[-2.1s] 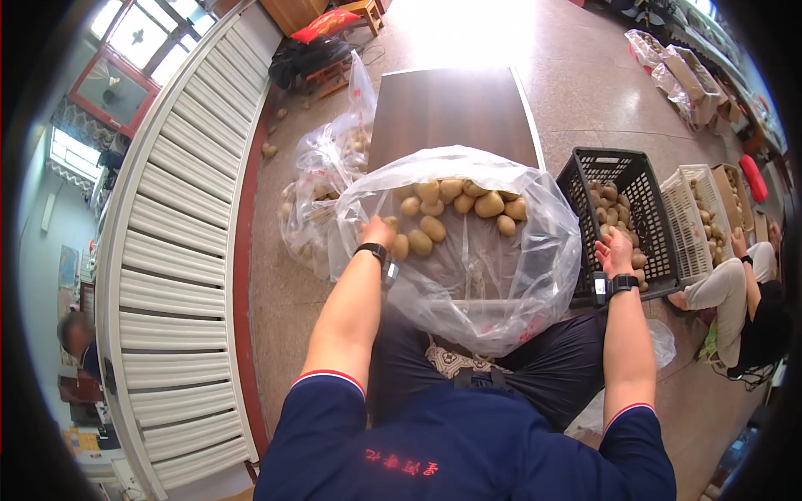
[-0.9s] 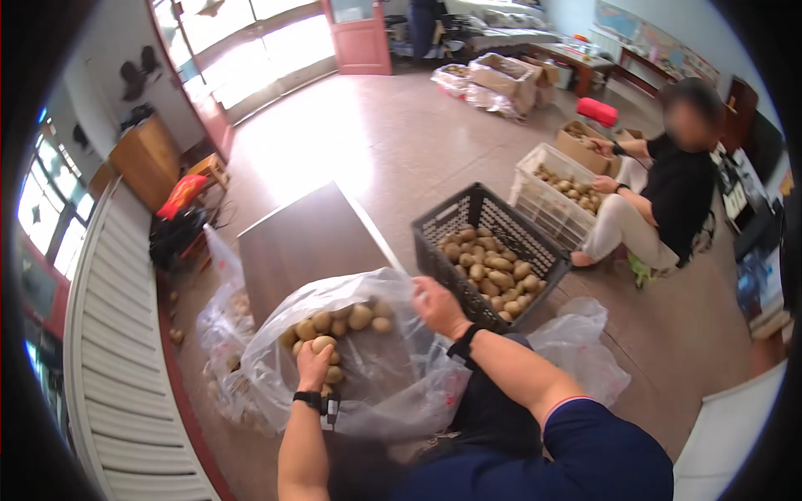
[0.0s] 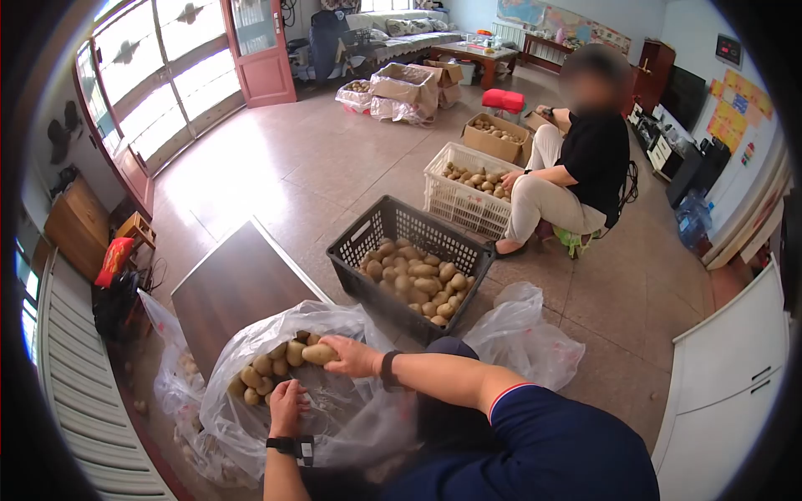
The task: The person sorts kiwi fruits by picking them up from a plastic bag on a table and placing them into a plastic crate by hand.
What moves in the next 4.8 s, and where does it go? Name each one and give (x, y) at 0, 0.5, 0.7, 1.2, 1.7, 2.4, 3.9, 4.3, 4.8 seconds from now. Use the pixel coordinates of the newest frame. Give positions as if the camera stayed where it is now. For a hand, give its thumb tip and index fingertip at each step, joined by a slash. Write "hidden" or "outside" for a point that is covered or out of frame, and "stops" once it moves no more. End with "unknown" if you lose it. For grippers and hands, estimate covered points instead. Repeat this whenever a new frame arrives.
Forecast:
long brown kiwi fruit: (318, 354) (378, 280) (394, 286) (394, 288) hidden hidden hidden hidden hidden
brown kiwi fruit: hidden hidden hidden hidden hidden (311, 393) (397, 291) hidden hidden
brown kiwi fruit: (285, 413) (285, 413) (285, 413) (285, 413) (285, 413) (285, 413) (293, 411) (298, 410) (305, 388)
left hand: (294, 382)/(299, 383) (293, 416)/(272, 413) (293, 426)/(273, 418) (283, 419)/(276, 420) (288, 424)/(280, 421) (302, 389)/(299, 387) (284, 405)/(276, 401) (302, 411)/(294, 407) (307, 382)/(306, 387)
right hand: (328, 367)/(319, 344) (376, 276)/(373, 286) (393, 272)/(388, 289) (393, 275)/(391, 287) (367, 294)/(369, 293) (326, 399)/(307, 377) (389, 285)/(387, 291) (342, 312)/(336, 318) (353, 289)/(332, 302)

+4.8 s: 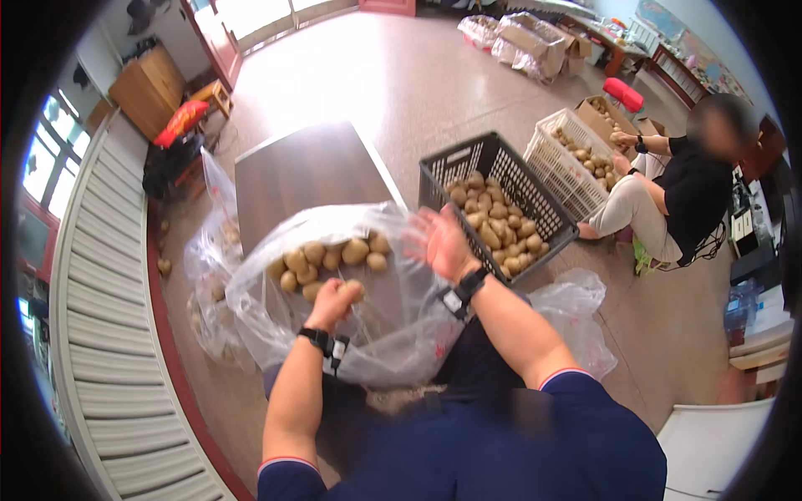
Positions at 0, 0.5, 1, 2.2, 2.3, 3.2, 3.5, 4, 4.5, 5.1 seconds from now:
brown kiwi fruit: (352, 291) (365, 301) (384, 275) (462, 206) (478, 215) hidden hidden hidden hidden hidden
brown kiwi fruit: (313, 291) (313, 291) (313, 291) (320, 289) (321, 289) (325, 293) (329, 298) (372, 291) (369, 290) (403, 244)
left hand: (358, 285)/(354, 290) (375, 301)/(371, 295) (357, 279)/(362, 283) (319, 278)/(318, 276) (322, 284)/(318, 280) (327, 300)/(313, 292) (335, 304)/(321, 293) (384, 295)/(383, 284) (380, 294)/(378, 281) (356, 274)/(363, 277)
right hand: (449, 206)/(418, 212) (381, 321)/(365, 291) (384, 284)/(382, 272) (467, 195)/(457, 202) (484, 203)/(472, 211) (480, 217)/(477, 220) (430, 225)/(434, 217) (389, 300)/(373, 281) (379, 306)/(374, 285) (397, 246)/(396, 246)

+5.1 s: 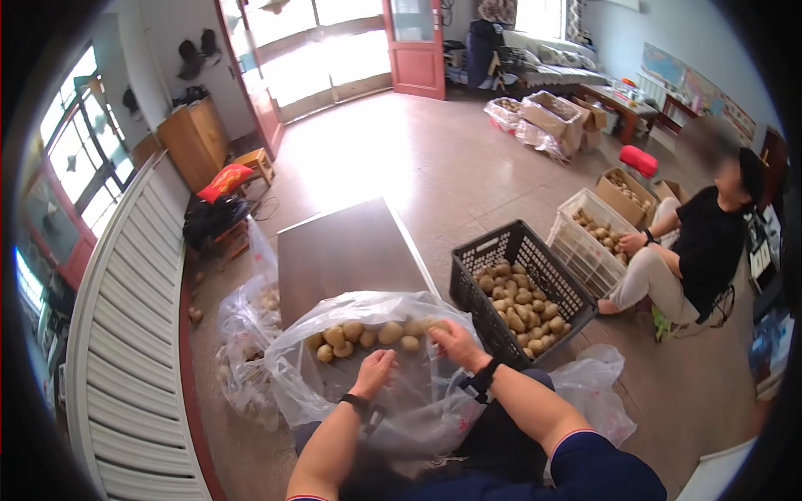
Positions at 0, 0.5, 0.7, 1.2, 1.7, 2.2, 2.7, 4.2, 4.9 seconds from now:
brown kiwi fruit: (436, 328) (515, 309) hidden hidden hidden hidden hidden hidden hidden
brown kiwi fruit: (342, 349) hidden hidden hidden (349, 343) (395, 352) (419, 353) hidden hidden
black plastic crate: (520, 294) (520, 294) (520, 294) (520, 294) (520, 294) (520, 294) (520, 294) (496, 267) (497, 280)
left hand: (392, 352)/(397, 356) (348, 346)/(339, 341) (340, 345)/(325, 334) (352, 348)/(338, 332) (358, 349)/(344, 333) (401, 358)/(393, 343) (409, 359)/(411, 349) (375, 348)/(371, 344) (380, 347)/(376, 343)
right hand: (432, 330)/(430, 330) (520, 295)/(510, 308) (507, 294)/(501, 301) (478, 301)/(476, 306) (471, 303)/(469, 301) (406, 379)/(407, 350) (413, 366)/(420, 344) (493, 320)/(497, 317) (490, 332)/(498, 332)

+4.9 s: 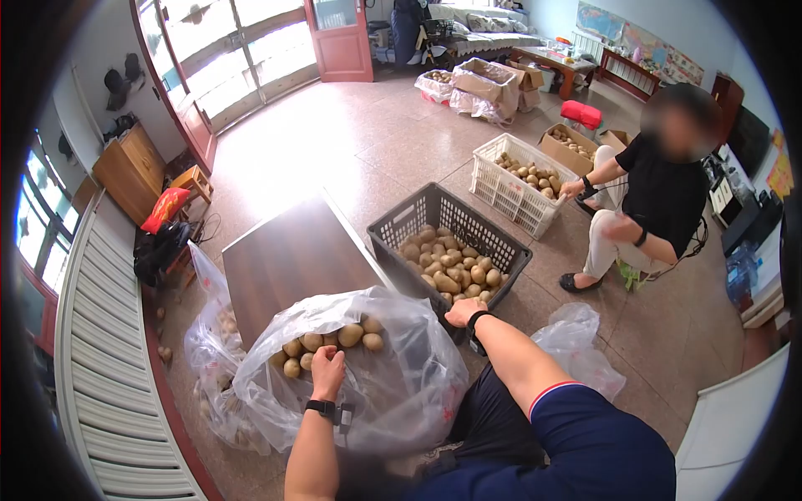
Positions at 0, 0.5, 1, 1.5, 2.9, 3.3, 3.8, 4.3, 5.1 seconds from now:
round brown kiwi fruit: (292, 367) (292, 367) (292, 367) (289, 368) (370, 362) (390, 344) (396, 334) (401, 328) (452, 287)
brown kiwi fruit: (308, 361) (308, 361) (308, 361) (308, 361) (308, 361) (313, 361) (318, 365) (340, 371) (352, 367)
left hand: (341, 352)/(337, 349) (334, 361)/(330, 356) (307, 367)/(312, 364) (292, 365)/(293, 361) (384, 366)/(382, 357) (343, 356)/(331, 348) (330, 367)/(313, 353) (340, 375)/(332, 366) (363, 363)/(355, 358)
right hand: (450, 315)/(460, 312) (441, 311)/(447, 310) (427, 297)/(430, 288) (382, 357)/(376, 348) (377, 379)/(366, 358) (382, 358)/(385, 339) (385, 344)/(390, 336) (391, 340)/(395, 329) (454, 270)/(454, 290)

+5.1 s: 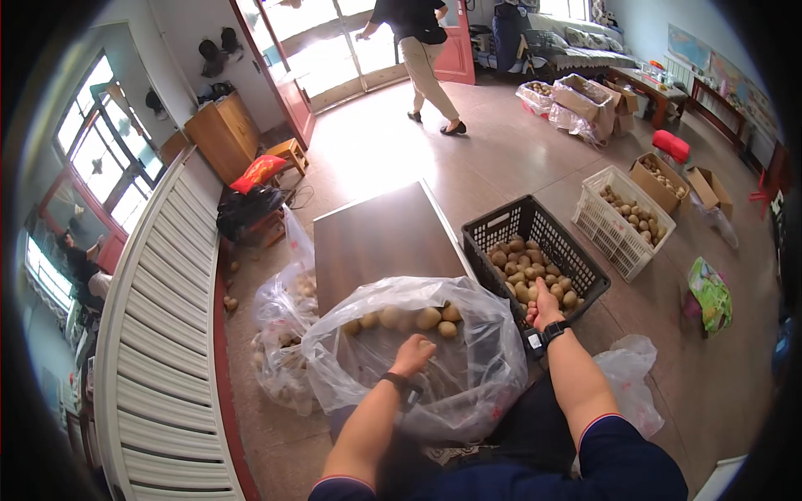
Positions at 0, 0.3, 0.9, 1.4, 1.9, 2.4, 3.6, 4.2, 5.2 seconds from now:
brown kiwi fruit: (422, 349) (423, 347) (444, 346) (450, 344) (517, 288) hidden hidden hidden hidden
large brown kiwi fruit: hidden hidden hidden hidden (390, 315) (390, 315) (390, 315) (391, 317) (418, 355)
left hand: (435, 347)/(428, 342) (431, 342)/(430, 341) (445, 343)/(449, 341) (451, 345)/(454, 341) (428, 342)/(429, 340) (413, 334)/(409, 331) (404, 325)/(398, 322) (409, 332)/(399, 328) (428, 362)/(413, 350)
right hand: (540, 276)/(535, 295) (545, 284)/(538, 297) (454, 360)/(442, 343) (453, 356)/(446, 338) (521, 282)/(514, 287) (532, 283)/(528, 290) (425, 306)/(431, 295) (422, 321)/(436, 304) (432, 369)/(432, 333)

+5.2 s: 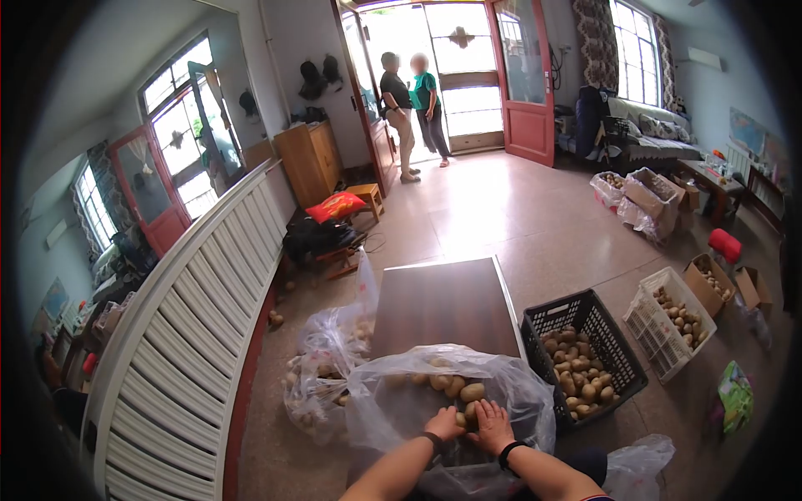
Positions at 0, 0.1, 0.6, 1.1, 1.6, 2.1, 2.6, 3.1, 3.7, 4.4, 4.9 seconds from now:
large brown kiwi fruit: (459, 420) (459, 420) (464, 415) (492, 412) (525, 393) (567, 362) (587, 385) (587, 387) (576, 386) (576, 386) hidden
brown kiwi fruit: (471, 411) (472, 412) (478, 409) (476, 410) (475, 411) (473, 412) (474, 414) (472, 415) (484, 407) (493, 416) (572, 377)
left hand: (466, 428)/(454, 414) (465, 430)/(455, 415) (472, 422)/(464, 416) (498, 413)/(499, 408) (488, 403)/(492, 409) (477, 416)/(472, 414) (478, 424)/(474, 408) (476, 426)/(471, 406) (488, 408)/(486, 403) (489, 409)/(494, 414) (470, 400)/(474, 397)
right hand: (468, 434)/(479, 402) (470, 432)/(482, 400) (492, 424)/(501, 398) (486, 426)/(501, 397) (513, 401)/(525, 386) (565, 361)/(568, 357) (590, 370)/(584, 380) (590, 380)/(590, 384) (530, 395)/(534, 377) (495, 426)/(495, 405) (575, 368)/(571, 370)

